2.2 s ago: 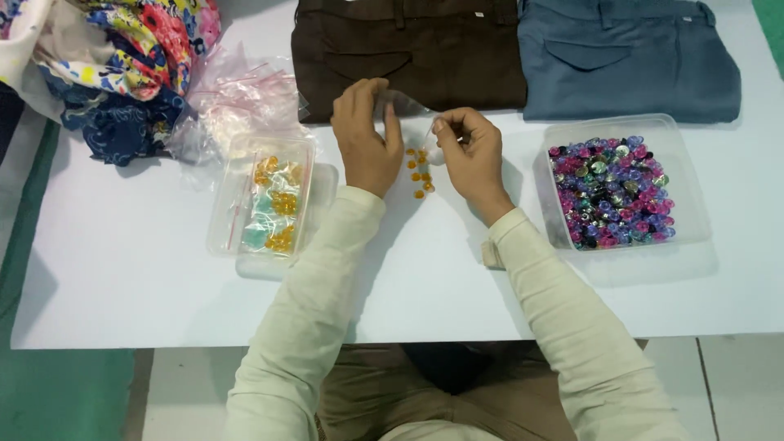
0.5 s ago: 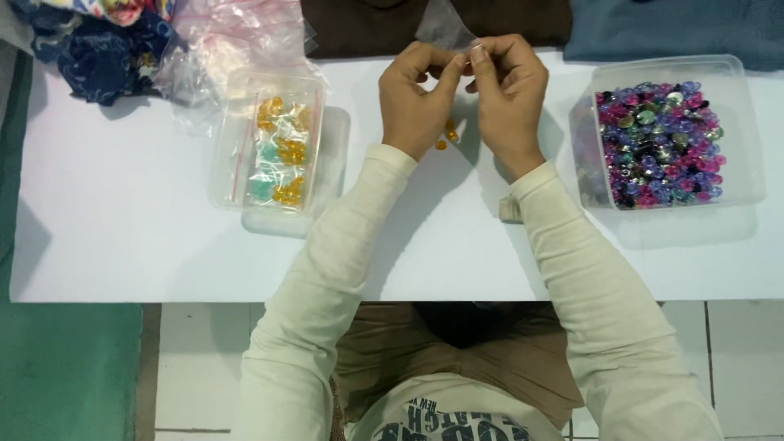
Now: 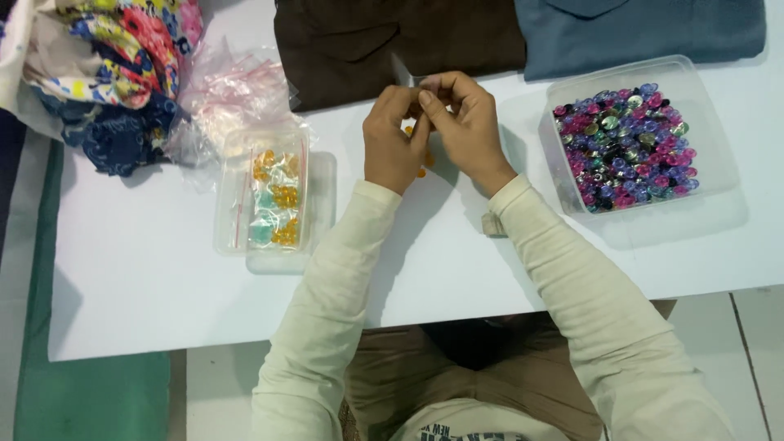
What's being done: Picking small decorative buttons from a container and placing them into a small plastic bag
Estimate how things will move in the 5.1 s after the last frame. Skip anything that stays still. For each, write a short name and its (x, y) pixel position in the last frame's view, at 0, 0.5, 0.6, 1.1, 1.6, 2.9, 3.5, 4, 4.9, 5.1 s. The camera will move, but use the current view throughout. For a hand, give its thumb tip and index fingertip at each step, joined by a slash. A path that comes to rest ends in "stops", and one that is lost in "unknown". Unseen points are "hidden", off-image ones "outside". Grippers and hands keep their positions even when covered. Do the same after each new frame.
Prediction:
small clear zip bag: (402, 74) (420, 73) (416, 75) (410, 94) (417, 106) (375, 83) (377, 87) (390, 96) (381, 88) (384, 90)
left hand: (424, 105)/(426, 106) (406, 97)/(403, 108) (404, 97)/(402, 108) (411, 115)/(413, 51) (432, 126)/(426, 70) (402, 93)/(373, 65) (405, 98)/(376, 64) (416, 110)/(394, 68) (401, 95)/(381, 66) (406, 96)/(384, 66)
right hand: (423, 95)/(422, 88) (436, 98)/(431, 99) (437, 96)/(417, 98) (422, 110)/(412, 107) (434, 109)/(421, 120) (417, 124)/(420, 101) (420, 125)/(412, 119) (424, 80)/(423, 76) (448, 142)/(406, 129) (416, 151)/(404, 150)

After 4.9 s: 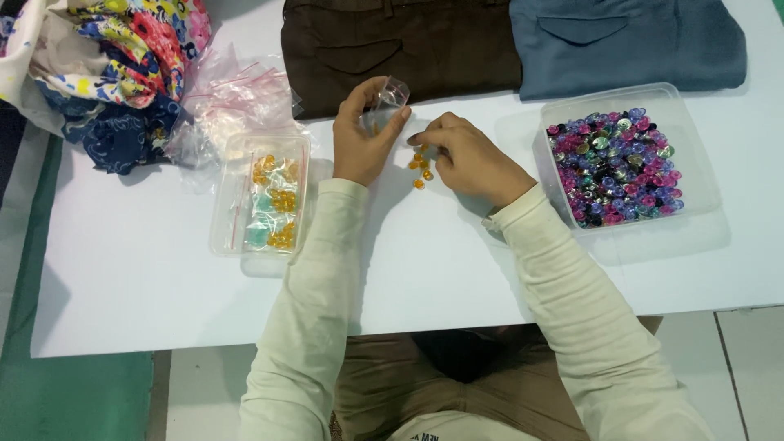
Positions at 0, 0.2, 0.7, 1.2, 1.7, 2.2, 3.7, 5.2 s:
small clear zip bag: (386, 103) (389, 105) (405, 116) (393, 101) (390, 103) (412, 115) (429, 122) (431, 142)
bunch of yellow buttons: (421, 170) (421, 170) (421, 170) (421, 170) (417, 168) (453, 110) (420, 134) hidden
left hand: (406, 111)/(387, 82) (411, 112)/(390, 82) (426, 124)/(410, 88) (414, 106)/(395, 79) (413, 109)/(392, 79) (436, 127)/(417, 81) (454, 134)/(437, 89) (417, 146)/(416, 141)
right hand: (449, 157)/(408, 143) (417, 164)/(406, 162) (442, 113)/(434, 104) (438, 120)/(434, 119) (426, 177)/(435, 181) (454, 112)/(454, 108) (465, 102)/(450, 94) (435, 160)/(430, 152)

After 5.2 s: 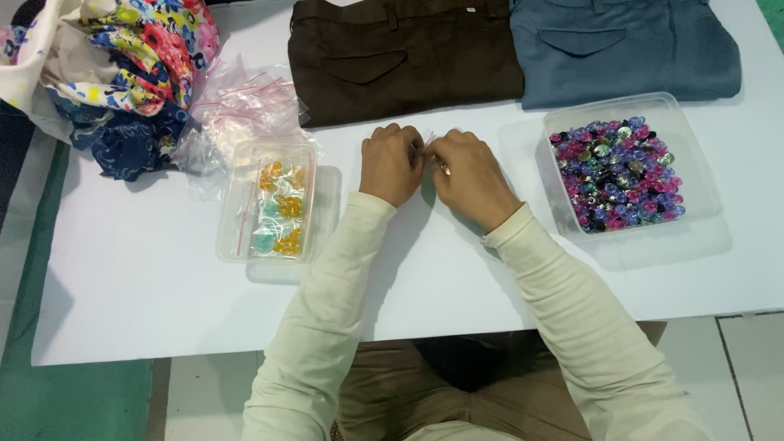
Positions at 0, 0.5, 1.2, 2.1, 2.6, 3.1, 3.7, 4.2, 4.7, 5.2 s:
small clear zip bag: (430, 151) (432, 160) (421, 147) (420, 180) (408, 195) (425, 197) (426, 172) (411, 196) (278, 191) (275, 184)
bunch of yellow buttons: hidden (448, 166) (431, 149) (414, 194) (398, 201) (412, 209) (414, 184) (397, 211) (257, 186) (267, 170)
left hand: (417, 154)/(416, 149) (415, 148)/(408, 155) (407, 140)/(403, 146) (425, 166)/(428, 161) (423, 168)/(424, 169) (405, 154)/(411, 141) (436, 209)/(415, 158) (411, 225)/(399, 191) (261, 202)/(234, 172) (257, 198)/(241, 174)
right hand: (434, 168)/(430, 160) (440, 168)/(441, 160) (447, 157)/(432, 153) (437, 169)/(438, 163) (433, 176)/(436, 177) (452, 189)/(453, 191) (444, 169)/(448, 172) (429, 196)/(433, 200) (297, 209)/(298, 193) (277, 214)/(274, 183)

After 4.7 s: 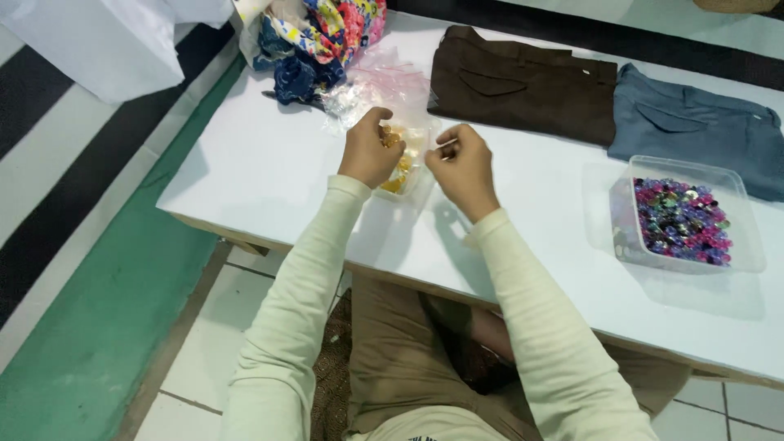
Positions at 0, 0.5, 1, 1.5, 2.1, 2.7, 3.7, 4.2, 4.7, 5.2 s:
left hand: (400, 144)/(389, 116) (388, 146)/(387, 123) (400, 159)/(403, 148) (544, 208)/(553, 196) (688, 248)/(699, 246) (680, 196)/(691, 203) (657, 211)/(672, 211) (670, 235)/(688, 228) (643, 185)/(654, 187) (645, 196)/(649, 196)
right hand: (434, 153)/(440, 142) (412, 155)/(419, 132) (443, 154)/(435, 144) (558, 251)/(559, 222) (764, 285)/(725, 279) (730, 276)/(698, 258) outside/(755, 208) (774, 245)/(748, 232) (684, 202)/(681, 197) (695, 212)/(688, 211)

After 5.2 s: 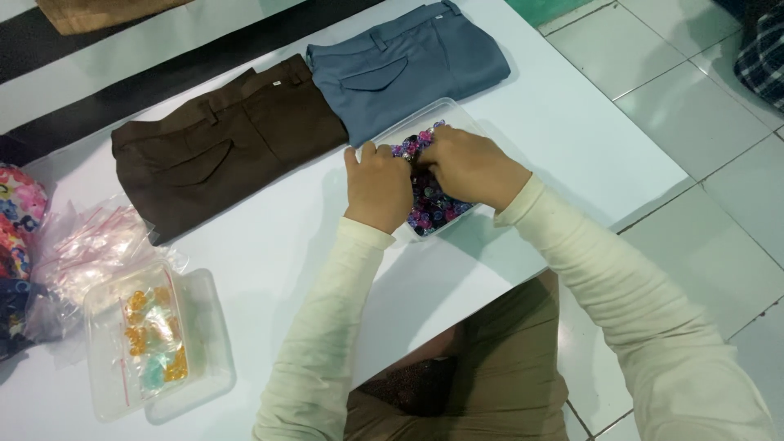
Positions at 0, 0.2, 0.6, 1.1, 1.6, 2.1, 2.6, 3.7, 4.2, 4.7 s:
left hand: (396, 181)/(399, 177) (390, 173)/(395, 167) (431, 187)/(439, 178) (429, 166)/(433, 160) (418, 182)/(420, 184) (432, 160)/(435, 144) (414, 165)/(416, 162) (456, 201)/(464, 189) (461, 190)/(470, 180) (420, 172)/(426, 177)
right hand: (437, 170)/(434, 169) (441, 154)/(436, 154) (469, 167)/(468, 167) (458, 152)/(452, 155) (455, 169)/(457, 171) (445, 148)/(431, 117) (441, 161)/(423, 150) (500, 163)/(491, 169) (489, 154)/(489, 158) (482, 166)/(480, 169)

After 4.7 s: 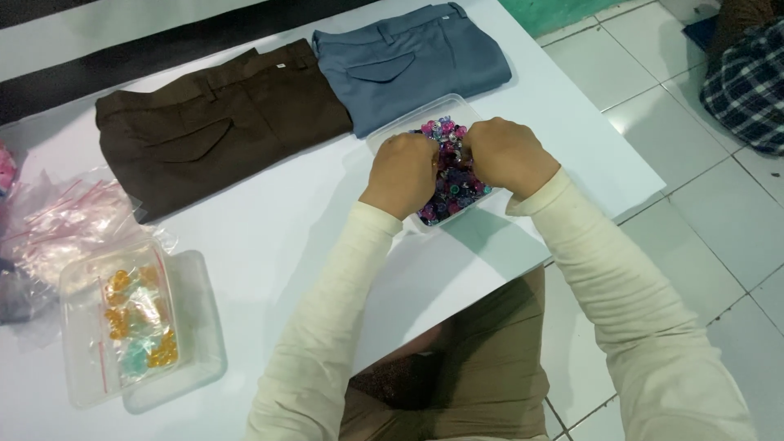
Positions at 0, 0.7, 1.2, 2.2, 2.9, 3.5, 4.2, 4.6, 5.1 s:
yellow button: hidden hidden hidden (405, 151) hidden hidden (366, 181) (285, 197) (262, 200)
left hand: (425, 162)/(429, 168) (450, 185)/(457, 181) (407, 162)/(410, 158) (389, 154)/(397, 152) (416, 175)/(420, 174) (417, 154)/(423, 157) (366, 185)/(369, 172) (289, 206)/(285, 195) (265, 206)/(264, 196)
right hand: (484, 161)/(481, 164) (489, 146)/(474, 140) (489, 169)/(473, 171) (415, 182)/(412, 157) (485, 159)/(470, 159) (466, 158)/(460, 161) (434, 162)/(424, 157) (302, 221)/(290, 213) (278, 194)/(269, 190)

